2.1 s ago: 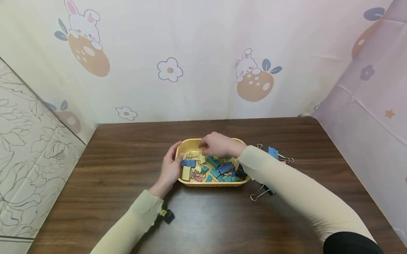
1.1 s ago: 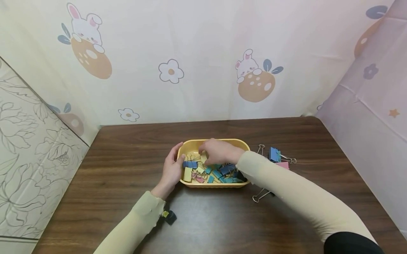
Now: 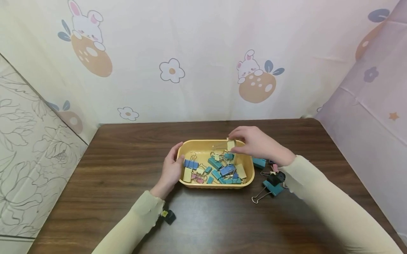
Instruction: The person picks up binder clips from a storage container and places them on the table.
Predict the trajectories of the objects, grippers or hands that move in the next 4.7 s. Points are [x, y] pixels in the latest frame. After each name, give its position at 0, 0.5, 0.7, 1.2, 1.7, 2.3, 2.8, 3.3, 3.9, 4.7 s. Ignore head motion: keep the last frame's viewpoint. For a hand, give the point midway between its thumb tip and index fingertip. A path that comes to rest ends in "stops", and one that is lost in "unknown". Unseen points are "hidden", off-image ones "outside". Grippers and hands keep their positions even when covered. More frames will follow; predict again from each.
large yellow binder clip: [231, 145] [266, 155] [275, 162] [284, 176] [282, 178] stops
small teal binder clip: [209, 169] [209, 169] [209, 169] [209, 169] [209, 169] [209, 169] [209, 169] [209, 169] [204, 171] [213, 160]
right hand: [236, 146] [272, 156] [282, 163] [291, 177] [289, 180] [282, 165] [239, 159] [211, 165] [211, 173] [219, 164]

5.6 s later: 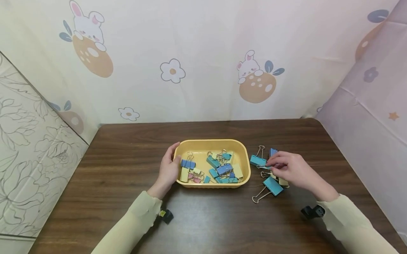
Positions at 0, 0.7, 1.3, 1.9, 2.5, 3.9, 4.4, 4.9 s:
small teal binder clip: [207, 180] [207, 180] [207, 180] [207, 180] [207, 180] [211, 168] [241, 156] [266, 160]
right hand: [276, 169] [280, 173] [269, 161] [220, 170] [211, 184] [215, 170] [249, 157] [276, 160]

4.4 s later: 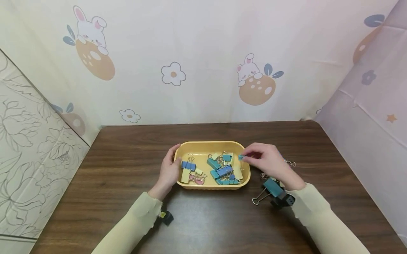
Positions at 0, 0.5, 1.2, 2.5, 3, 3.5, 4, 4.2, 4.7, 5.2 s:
small teal binder clip: [241, 157] [266, 161] [271, 168] hidden hidden hidden hidden hidden hidden hidden
small yellow binder clip: [199, 171] [199, 171] [199, 171] [199, 171] [199, 171] [199, 172] [198, 170] [198, 167] [208, 162] [239, 162]
right hand: [249, 158] [275, 162] [282, 166] [213, 159] [204, 166] [205, 174] [206, 173] [205, 170] [213, 165] [244, 165]

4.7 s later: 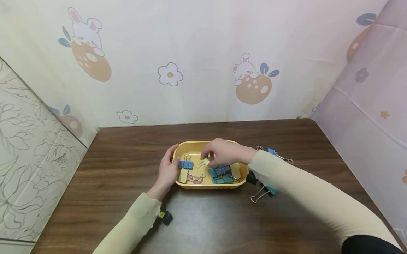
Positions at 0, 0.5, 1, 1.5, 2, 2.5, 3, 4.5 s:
small yellow binder clip: [206, 162] [237, 161] [265, 164] [268, 171] [269, 174] hidden hidden hidden
right hand: [211, 165] [242, 164] [269, 166] [274, 173] [269, 167] [233, 160] [206, 169] [204, 180]

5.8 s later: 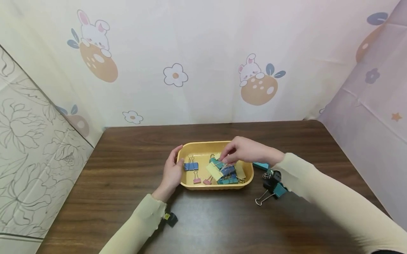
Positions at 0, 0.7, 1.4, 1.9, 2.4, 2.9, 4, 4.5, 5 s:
large yellow binder clip: [214, 171] [270, 165] [272, 171] stops
small pink binder clip: [207, 182] [207, 182] [207, 182] [207, 182] [207, 182] [207, 182] [205, 178] [222, 164] [257, 163]
right hand: [228, 162] [289, 161] [290, 168] [284, 158] [240, 163] [210, 179] [209, 181] [227, 164] [263, 163]

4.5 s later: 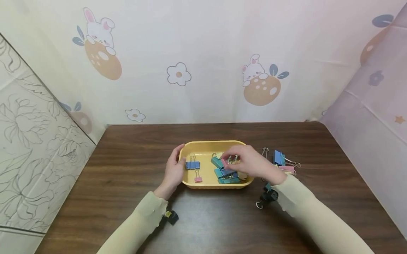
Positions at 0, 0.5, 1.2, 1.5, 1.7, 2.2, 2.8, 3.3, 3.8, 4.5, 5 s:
small pink binder clip: [225, 163] [259, 163] [277, 170] [277, 169] [277, 169] [277, 169] [277, 169] [277, 169] [277, 169] hidden hidden
small pink binder clip: [198, 180] [198, 180] [198, 180] [198, 180] [198, 180] [198, 180] [198, 180] [198, 180] [200, 179] [223, 168] [264, 161]
right hand: [229, 164] [265, 164] [282, 171] [281, 167] [271, 164] [232, 170] [204, 179] [203, 182] [204, 182] [227, 171] [268, 163]

